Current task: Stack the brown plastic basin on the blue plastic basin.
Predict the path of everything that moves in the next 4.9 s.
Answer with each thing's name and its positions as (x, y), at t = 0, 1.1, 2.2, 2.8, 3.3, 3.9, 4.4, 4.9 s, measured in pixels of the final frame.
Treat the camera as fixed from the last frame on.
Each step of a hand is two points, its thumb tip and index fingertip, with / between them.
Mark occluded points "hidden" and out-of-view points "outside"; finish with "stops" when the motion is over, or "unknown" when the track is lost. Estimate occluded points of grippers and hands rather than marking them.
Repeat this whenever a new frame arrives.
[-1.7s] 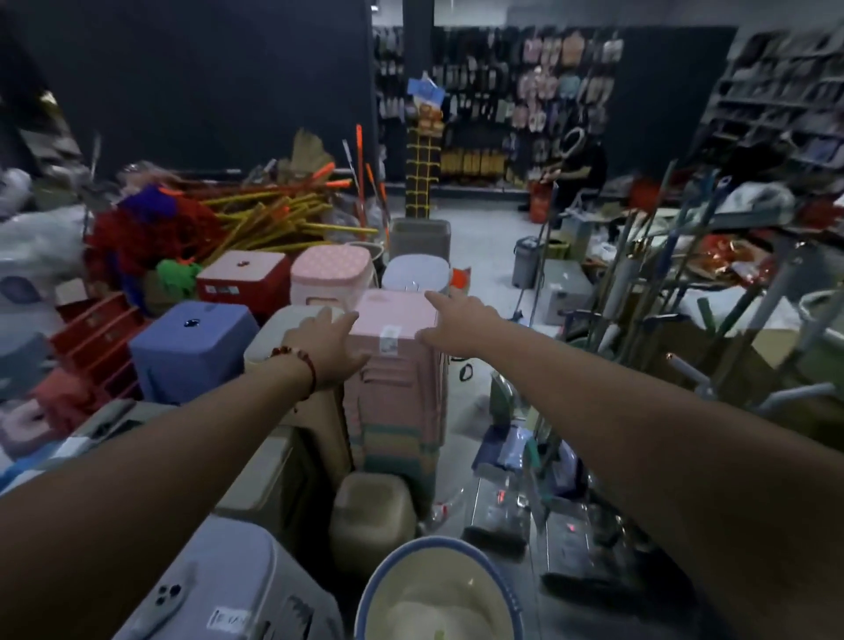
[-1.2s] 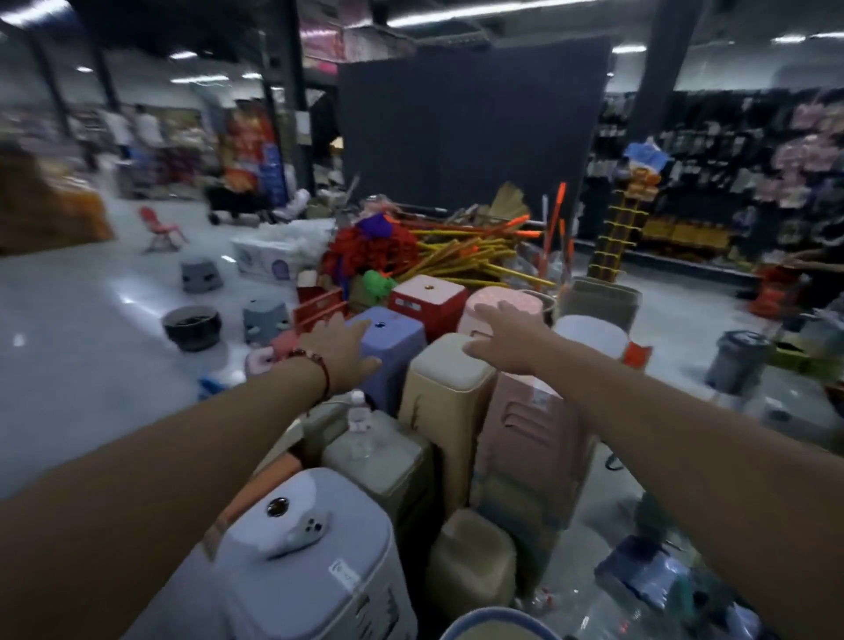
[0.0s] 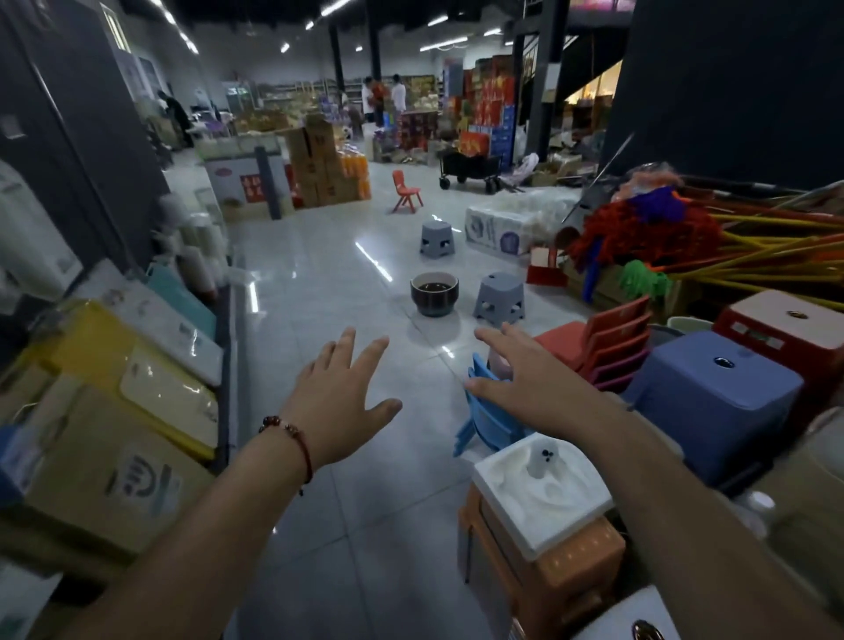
left hand: (401, 395)/(382, 329) (347, 271)/(343, 243) (371, 230)/(368, 218) (369, 223)/(368, 216) (395, 219)/(397, 214) (416, 211)/(415, 209) (417, 227)/(419, 227) (422, 263)/(419, 264)
right hand: (463, 380)/(472, 322) (363, 254)/(375, 235) (395, 224)/(405, 220) (387, 216)/(396, 214) (409, 210)/(418, 210) (433, 202)/(439, 202) (435, 220)/(442, 221) (441, 263)/(447, 264)

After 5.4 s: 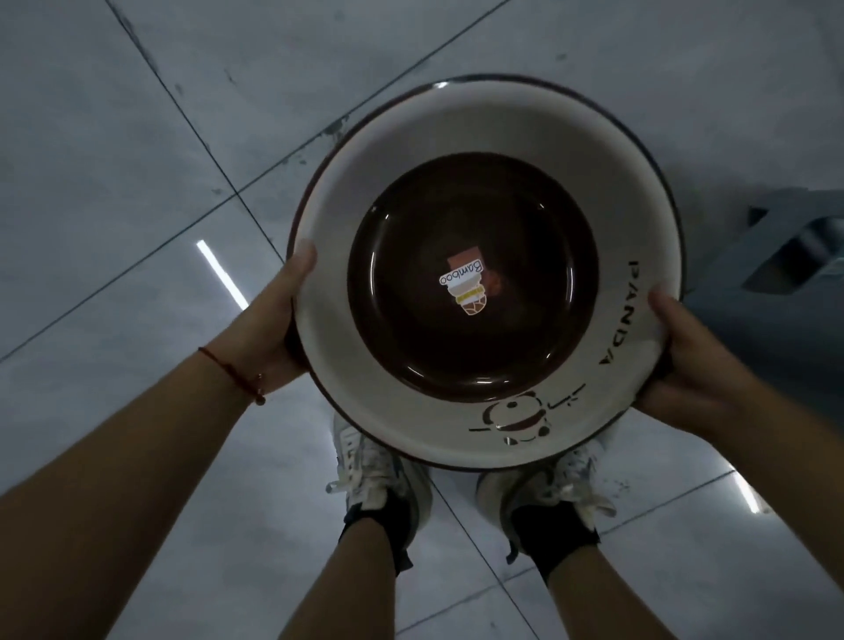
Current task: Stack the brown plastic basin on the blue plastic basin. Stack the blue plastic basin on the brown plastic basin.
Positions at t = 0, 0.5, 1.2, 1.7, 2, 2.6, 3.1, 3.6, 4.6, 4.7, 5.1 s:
stack of brown plastic basins with white interior: (483, 273) (481, 225) hidden hidden hidden hidden hidden hidden hidden hidden hidden
left hand: (306, 249)/(358, 260) (286, 198)/(354, 203) unknown
right hand: (646, 291)/(595, 295) (692, 207)/(605, 227) unknown

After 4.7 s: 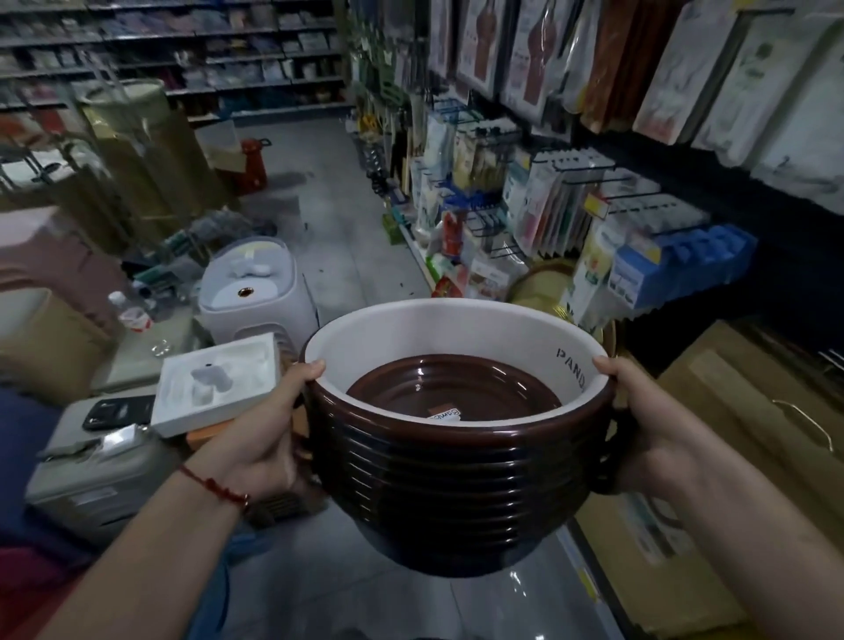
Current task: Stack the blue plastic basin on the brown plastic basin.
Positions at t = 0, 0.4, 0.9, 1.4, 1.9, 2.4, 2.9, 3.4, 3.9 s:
stack of brown plastic basins with white interior: (458, 433) (438, 344) (380, 254) (378, 216) (374, 180) (324, 161) (275, 162) (232, 181) (237, 237)
left hand: (329, 366)/(349, 401) (332, 299)/(348, 327) (310, 230)/(325, 260) (322, 196)/(330, 223) unknown
right hand: (581, 361)/(562, 404) (528, 276)/(521, 320) (437, 215)/(430, 240) (418, 184)/(417, 207) (400, 149)/(401, 163) (344, 135)/(349, 154) (286, 139)/(293, 152) (232, 163)/(240, 174) (254, 221)/(254, 227)

